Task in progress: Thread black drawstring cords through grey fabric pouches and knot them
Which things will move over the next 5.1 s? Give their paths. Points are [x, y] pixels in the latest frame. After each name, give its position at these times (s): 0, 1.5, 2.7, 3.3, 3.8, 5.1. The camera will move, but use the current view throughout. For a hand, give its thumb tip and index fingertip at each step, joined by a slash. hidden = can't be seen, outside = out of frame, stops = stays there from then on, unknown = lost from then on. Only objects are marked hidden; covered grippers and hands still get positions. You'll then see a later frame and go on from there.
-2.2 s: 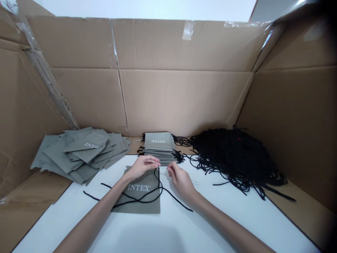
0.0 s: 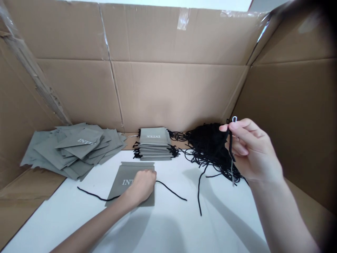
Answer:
grey INTEX fabric pouch: [129, 184] [142, 161] [145, 183] [153, 176] [150, 166] [136, 165]
black drawstring cord: [213, 149] [189, 197] [190, 198] [183, 194] [178, 194] [158, 183]
thin metal threading needle: [233, 149] [193, 158] [206, 167] [197, 160] [191, 157] [162, 150]
left hand: [153, 183]/[155, 188] [147, 142]/[149, 146] [155, 150]/[160, 155] [158, 154]/[158, 155] [154, 149]/[154, 152] [147, 145]/[146, 149]
right hand: [229, 124]/[236, 130] [165, 150]/[167, 153] [169, 158]/[171, 164] [168, 156]/[167, 158] [177, 154]/[179, 166] [171, 154]/[170, 159]

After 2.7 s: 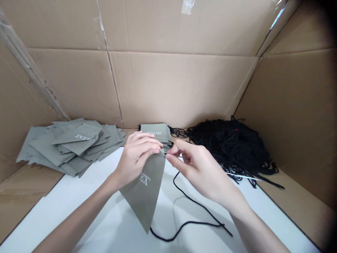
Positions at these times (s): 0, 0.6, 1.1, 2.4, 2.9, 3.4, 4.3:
grey INTEX fabric pouch: [144, 183] [152, 175] [150, 165] [136, 163] [133, 160] [135, 163] [157, 165]
black drawstring cord: [192, 199] [184, 195] [179, 195] [157, 182] [164, 174] [170, 179] [138, 146]
thin metal threading needle: [211, 167] [201, 159] [194, 156] [162, 147] [154, 151] [127, 148] [154, 144]
left hand: [155, 147]/[160, 153] [158, 151]/[159, 153] [154, 147]/[154, 149] [146, 142]/[145, 146] [155, 149]/[155, 153] [159, 153]/[160, 157] [151, 150]/[150, 149]
right hand: [170, 156]/[172, 163] [169, 154]/[168, 156] [179, 152]/[181, 165] [172, 152]/[172, 157] [165, 154]/[166, 157] [163, 155]/[166, 165] [187, 141]/[191, 138]

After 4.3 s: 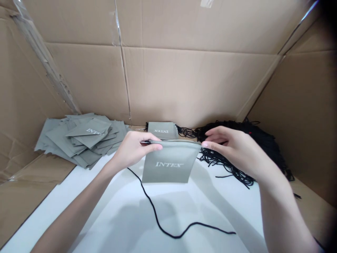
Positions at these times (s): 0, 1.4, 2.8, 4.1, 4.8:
grey INTEX fabric pouch: [168, 162] [195, 185] [190, 186] [199, 185] [194, 179]
black drawstring cord: [150, 142] [168, 143] [157, 155] [166, 154] [168, 146]
thin metal threading needle: [166, 141] [171, 145] [172, 155] [186, 154] [180, 149]
left hand: [163, 147]/[161, 147] [164, 146]/[158, 138] [174, 154]/[174, 156] [168, 153]/[168, 156] [170, 148]/[163, 136]
right hand: [200, 141]/[203, 138] [187, 150]/[190, 157] [180, 156]/[182, 158] [181, 154]/[185, 162] [183, 150]/[190, 159]

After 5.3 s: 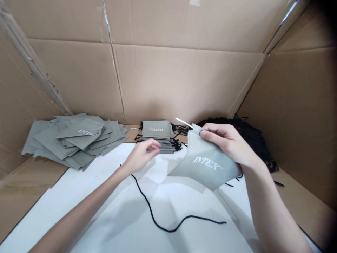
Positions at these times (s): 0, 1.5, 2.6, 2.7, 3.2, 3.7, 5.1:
grey INTEX fabric pouch: [207, 160] [209, 159] [201, 163] [199, 165] [204, 176] [204, 175] [179, 161]
black drawstring cord: [227, 184] [234, 183] [223, 183] [223, 185] [236, 201] [236, 201] [217, 184]
black drawstring cord: [167, 231] [171, 185] [163, 184] [156, 181] [158, 173] [158, 174] [145, 179]
thin metal threading needle: [190, 126] [185, 140] [174, 149] [173, 151] [176, 146] [174, 146] [180, 140]
left hand: [162, 152]/[161, 150] [176, 141]/[163, 129] [158, 129]/[156, 125] [155, 128]/[153, 125] [165, 141]/[168, 138] [165, 144]/[165, 149] [162, 138]/[158, 143]
right hand: [199, 131]/[208, 142] [190, 142]/[211, 150] [181, 150]/[195, 155] [181, 151]/[195, 157] [182, 145]/[199, 154] [181, 144]/[197, 154] [178, 140]/[179, 139]

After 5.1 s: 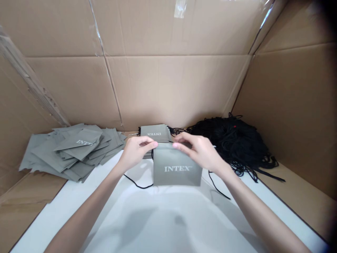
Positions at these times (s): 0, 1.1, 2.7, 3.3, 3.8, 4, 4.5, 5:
grey INTEX fabric pouch: [177, 165] [149, 145] [134, 152] [136, 186] stops
black drawstring cord: [216, 186] [122, 150] [114, 152] [118, 164] stops
black drawstring cord: [143, 187] [181, 130] [163, 157] [169, 183] [169, 180] [166, 172] [164, 180] [164, 180]
thin metal threading needle: [176, 144] [197, 130] [211, 141] [217, 146] [186, 151] [188, 151] [179, 159] [180, 161]
left hand: [158, 143]/[155, 148] [128, 127]/[125, 132] [119, 132]/[116, 136] [140, 149]/[134, 150] [196, 227]/[194, 228] [179, 184]/[181, 188] [160, 158]/[153, 156] [160, 158]/[153, 155]
right hand: [174, 144]/[176, 143] [219, 129]/[222, 135] [237, 134]/[243, 140] [245, 144]/[249, 151] [210, 161]/[209, 165] [211, 164]/[209, 167] [204, 168]/[205, 172] [204, 168]/[204, 171]

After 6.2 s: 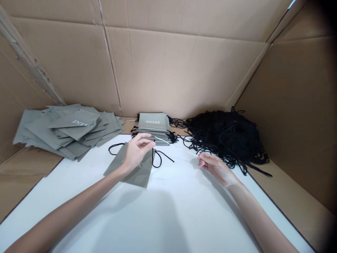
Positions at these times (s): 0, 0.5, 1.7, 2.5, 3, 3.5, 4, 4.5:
grey INTEX fabric pouch: [129, 166] [129, 166] [129, 166] [129, 166] [117, 170] [125, 169] [129, 171] [130, 171]
black drawstring cord: [113, 146] [113, 146] [113, 146] [113, 146] [114, 149] [111, 150] [113, 148] [106, 148]
black drawstring cord: [157, 166] [157, 165] [155, 167] [147, 172] stops
thin metal threading needle: [176, 148] [177, 148] [178, 153] [178, 159] hidden hidden hidden hidden
left hand: [156, 143]/[152, 137] [156, 142]/[152, 137] [155, 143]/[154, 146] [126, 126]/[130, 126] [118, 148]/[116, 147] [115, 151]/[116, 150] [114, 148]/[114, 146] [106, 151]/[106, 145]
right hand: [200, 155]/[200, 161] [199, 155]/[199, 161] [197, 157]/[202, 166] [197, 159]/[196, 161] [147, 148]/[145, 147] [143, 152]/[141, 149] [143, 155]/[145, 151] [144, 155]/[145, 151]

